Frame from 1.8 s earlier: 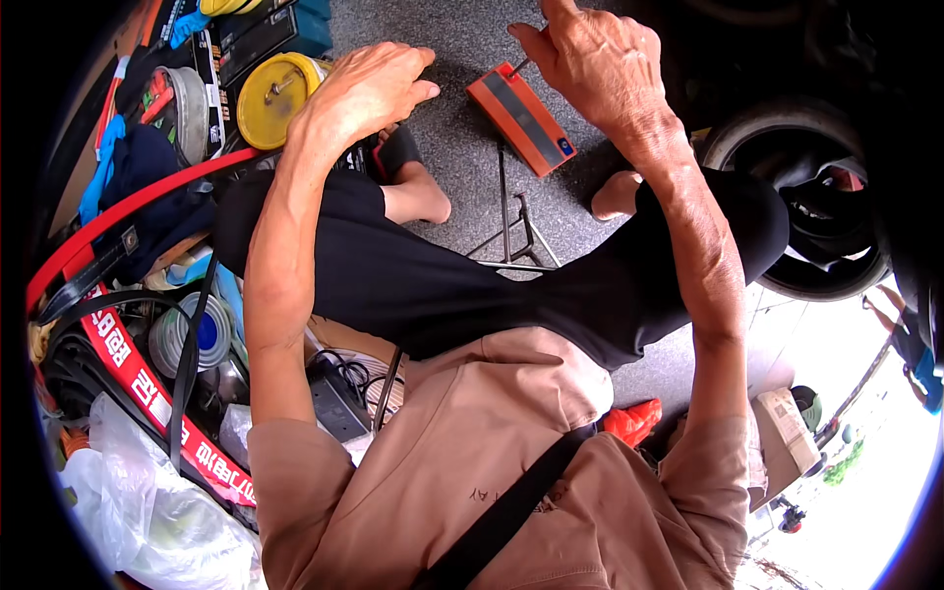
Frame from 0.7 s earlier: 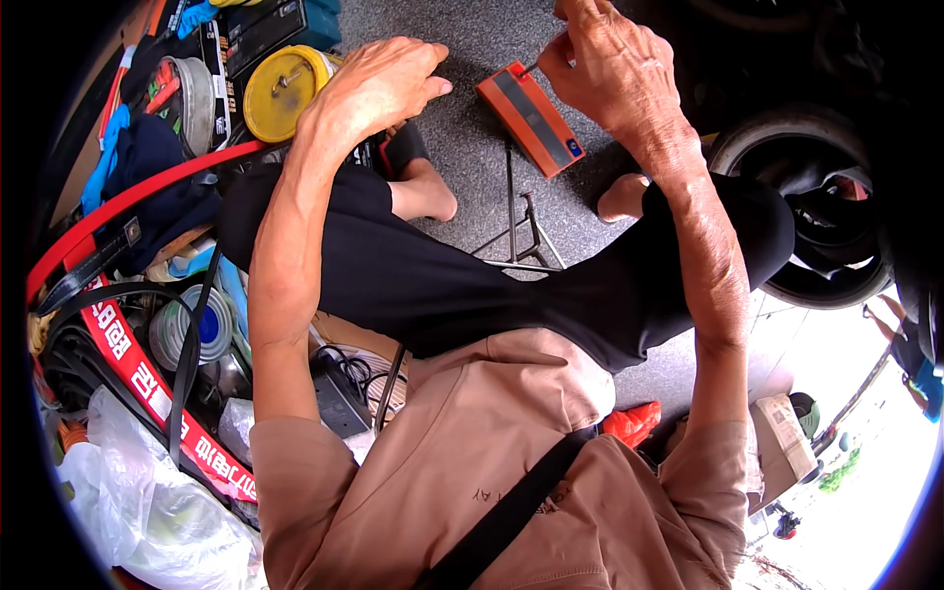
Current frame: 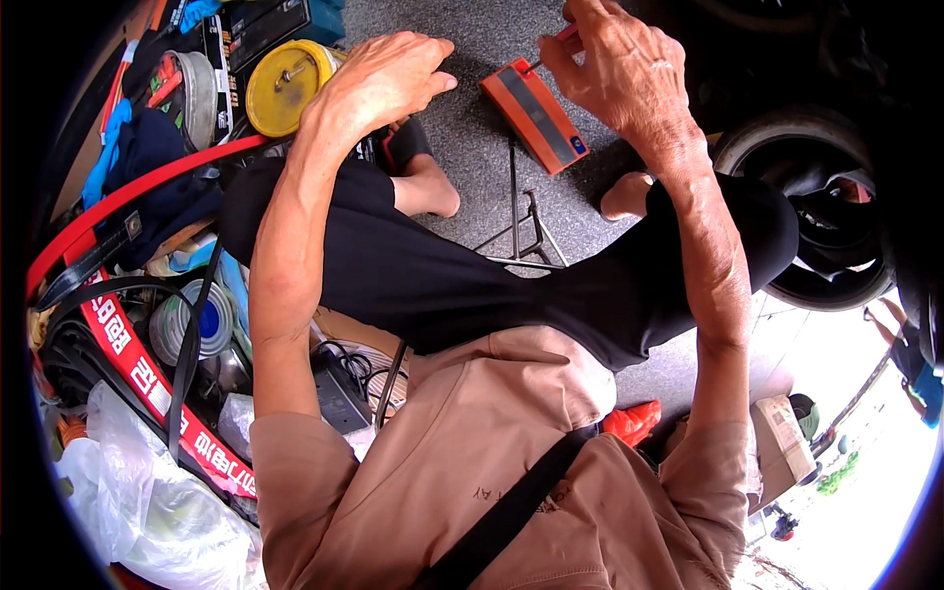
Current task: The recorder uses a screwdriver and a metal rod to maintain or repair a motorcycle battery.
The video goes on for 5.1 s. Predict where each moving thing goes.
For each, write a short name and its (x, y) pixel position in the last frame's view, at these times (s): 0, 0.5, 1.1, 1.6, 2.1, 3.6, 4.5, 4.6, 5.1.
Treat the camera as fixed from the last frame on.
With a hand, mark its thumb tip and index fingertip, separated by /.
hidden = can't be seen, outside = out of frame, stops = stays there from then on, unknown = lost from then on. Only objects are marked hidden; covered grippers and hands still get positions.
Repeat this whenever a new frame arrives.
left hand: (447, 78)/(437, 56) (450, 76)/(440, 55) (452, 78)/(442, 57) (448, 82)/(440, 56) (448, 80)/(440, 54) outside/(550, 572) unknown
right hand: (552, 40)/(587, 22) (553, 33)/(588, 16) (561, 54)/(595, 38) (558, 52)/(592, 31) (563, 41)/(589, 23) (537, 33)/(531, 8) (517, 37)/(509, 10) (518, 41)/(510, 12) (541, 72)/(533, 24)

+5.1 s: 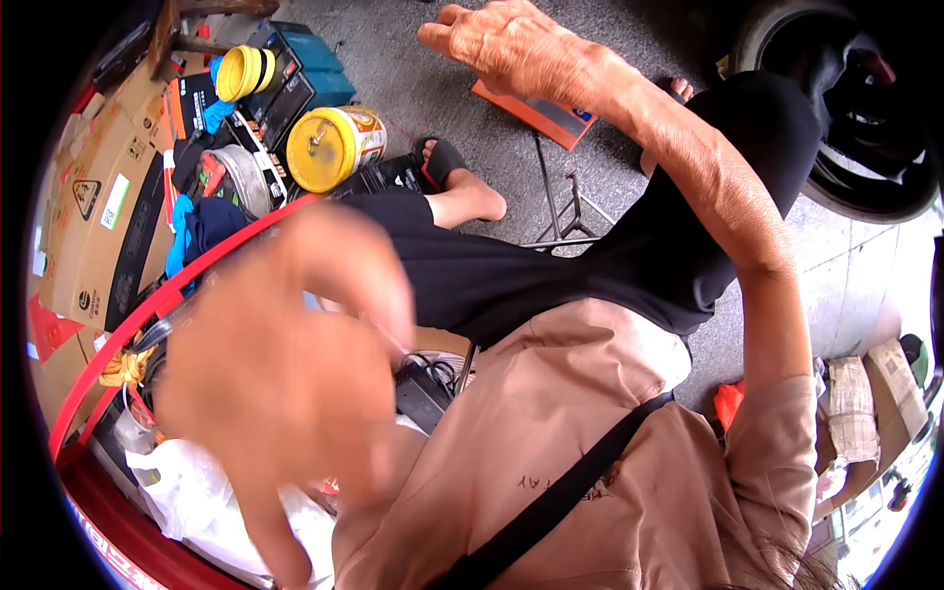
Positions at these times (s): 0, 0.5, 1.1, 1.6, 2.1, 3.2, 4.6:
red-handled screwdriver: hidden (498, 48) (548, 23) (615, 78) (615, 80) (591, 78) (581, 101)
left hand: (347, 357)/(354, 341) (412, 109)/(409, 89) (427, 117)/(416, 108) (426, 118)/(420, 97) (431, 121)/(421, 104) (434, 116)/(424, 98) (439, 116)/(431, 93)
right hand: (495, 63)/(463, 28) (491, 42)/(466, 21) (555, 38)/(556, 5) (624, 81)/(629, 60) (617, 80)/(623, 60) (605, 85)/(577, 63) (579, 98)/(609, 94)

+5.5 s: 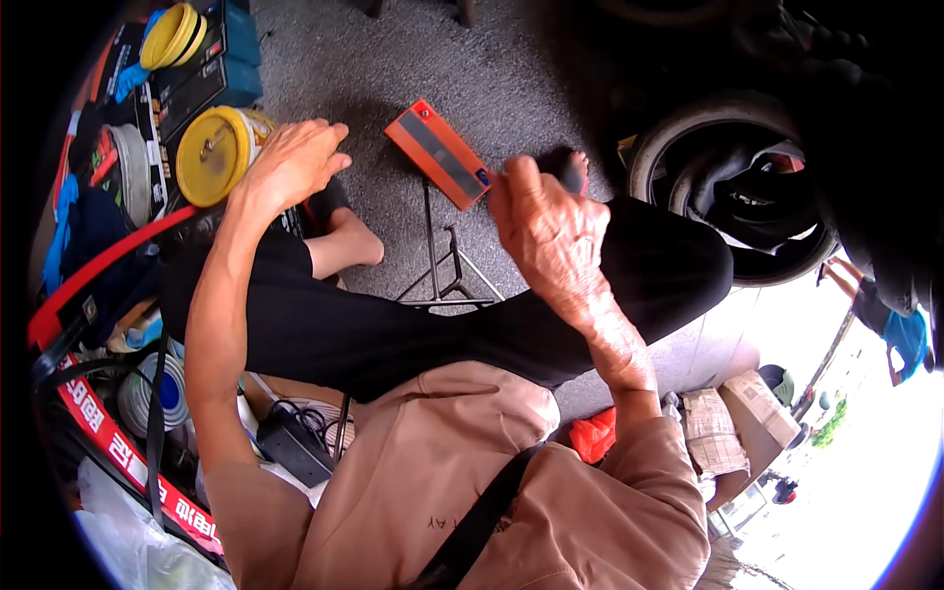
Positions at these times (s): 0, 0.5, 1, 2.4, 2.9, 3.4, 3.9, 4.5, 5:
red-handled screwdriver: (494, 183) hidden hidden hidden (518, 188) (518, 195) (510, 196) (521, 191) (516, 182)
left hand: (342, 159)/(340, 132) (334, 158)/(324, 142) (336, 176)/(332, 152) (351, 190)/(340, 173) (350, 181)/(345, 163) (364, 177)/(364, 152) (361, 172)/(361, 147) (377, 175)/(375, 158) (397, 153)/(396, 144)
right hand: (497, 182)/(520, 190) (494, 210)/(500, 185) (473, 210)/(492, 186) (470, 194)/(505, 176) (522, 194)/(542, 181) (523, 204)/(548, 183) (519, 197)/(543, 185) (535, 198)/(559, 191) (527, 180)/(556, 180)

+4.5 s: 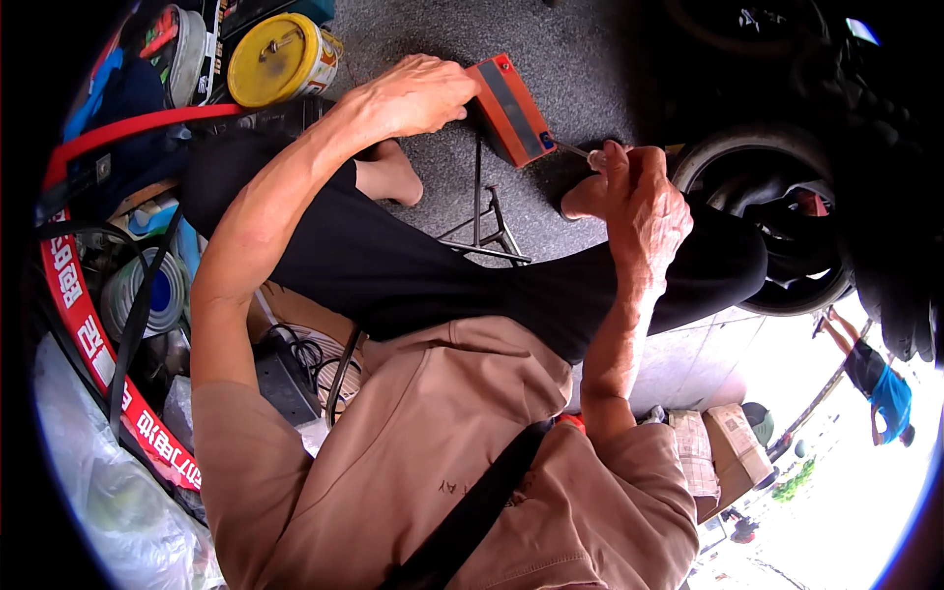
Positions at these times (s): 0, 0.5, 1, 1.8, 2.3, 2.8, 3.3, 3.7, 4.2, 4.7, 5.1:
red-handled screwdriver: (594, 159) (594, 149) (575, 76) (570, 81) (578, 85) (531, 57) (552, 48) (529, 43) (544, 43) (550, 42) (541, 48)
left hand: (454, 110)/(456, 95) (485, 93)/(486, 84) (441, 125)/(449, 104) (441, 128)/(443, 109) (442, 126)/(444, 109) (443, 124)/(449, 103) (443, 127)/(450, 105) (443, 125)/(447, 109) (441, 133)/(447, 111) (440, 128)/(442, 108) (437, 126)/(437, 107)
right hand: (606, 169)/(629, 169) (607, 149)/(630, 157) (609, 92)/(622, 76) (595, 95)/(609, 81) (617, 95)/(630, 91) (541, 46)/(561, 44) (554, 48)/(566, 28) (530, 36)/(552, 17) (552, 43)/(568, 26) (543, 42)/(566, 17) (544, 39)/(567, 20)

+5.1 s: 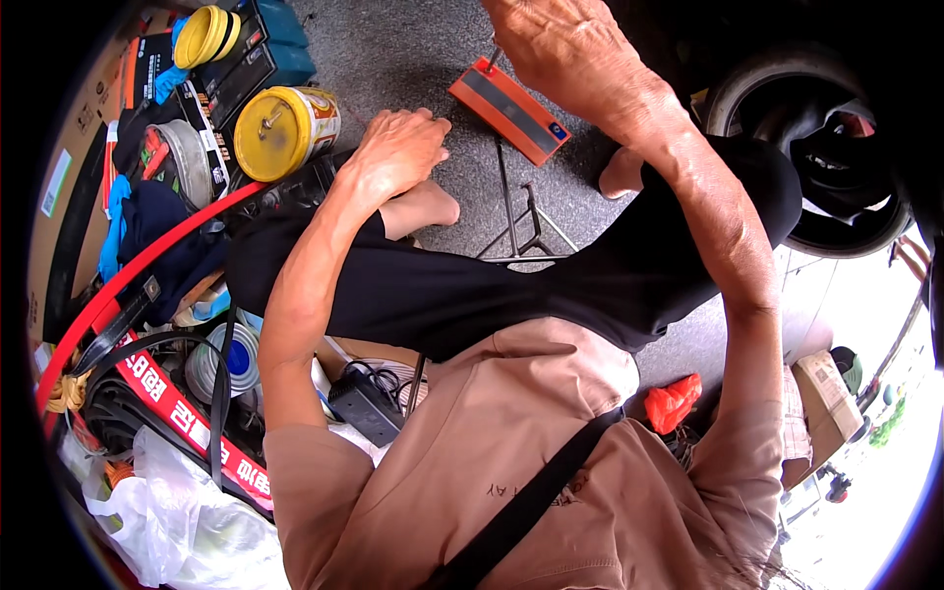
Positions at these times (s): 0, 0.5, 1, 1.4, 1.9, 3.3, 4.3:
red-handled screwdriver: (497, 52) (496, 54) (499, 53) (497, 54) (494, 59) (458, 29) (460, 43)
left hand: (442, 151)/(437, 132) (444, 153)/(438, 131) (445, 154)/(440, 134) (444, 155)/(440, 135) (441, 150)/(436, 136) (507, 29)/(433, 24) (472, 44)/outside
right hand: (496, 42)/(510, 12) (505, 51)/(516, 20) (514, 58)/(529, 26) (519, 58)/(533, 27) (503, 42)/(514, 22) (511, 96)/(518, 95) (479, 78)/(484, 71)

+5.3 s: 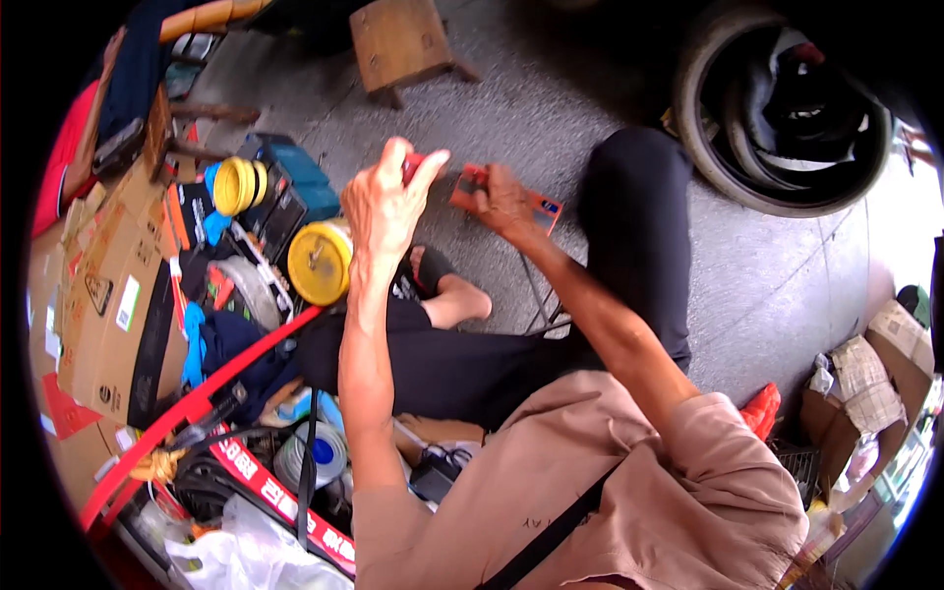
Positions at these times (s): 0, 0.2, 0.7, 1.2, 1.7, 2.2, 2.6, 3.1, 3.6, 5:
red-handled screwdriver: (425, 165) (407, 165) (404, 178) (368, 185) (375, 184) (347, 184) (377, 176) (401, 183) (398, 178) (410, 181)
metal T-handle socket wrench: (537, 299) (537, 299) (530, 287) (527, 272) (546, 228) (591, 254) (568, 307) (558, 312) (546, 302) (532, 299)
left hand: (443, 160)/(410, 160) (418, 163)/(391, 137) (444, 165)/(393, 195) (405, 159)/(369, 201) (409, 161)/(375, 199) (366, 150)/(349, 196) (401, 152)/(375, 190) (433, 165)/(392, 193) (430, 163)/(394, 186) (435, 169)/(401, 186)
right hand: (478, 190)/(484, 173) (494, 275)/(497, 257) (560, 330)/(547, 325) (545, 284)/(538, 281) (585, 226)/(575, 235) (603, 285)/(596, 272) (580, 324)/(574, 318) (574, 322)/(578, 322) (564, 319)/(552, 313) (496, 227)/(500, 211)

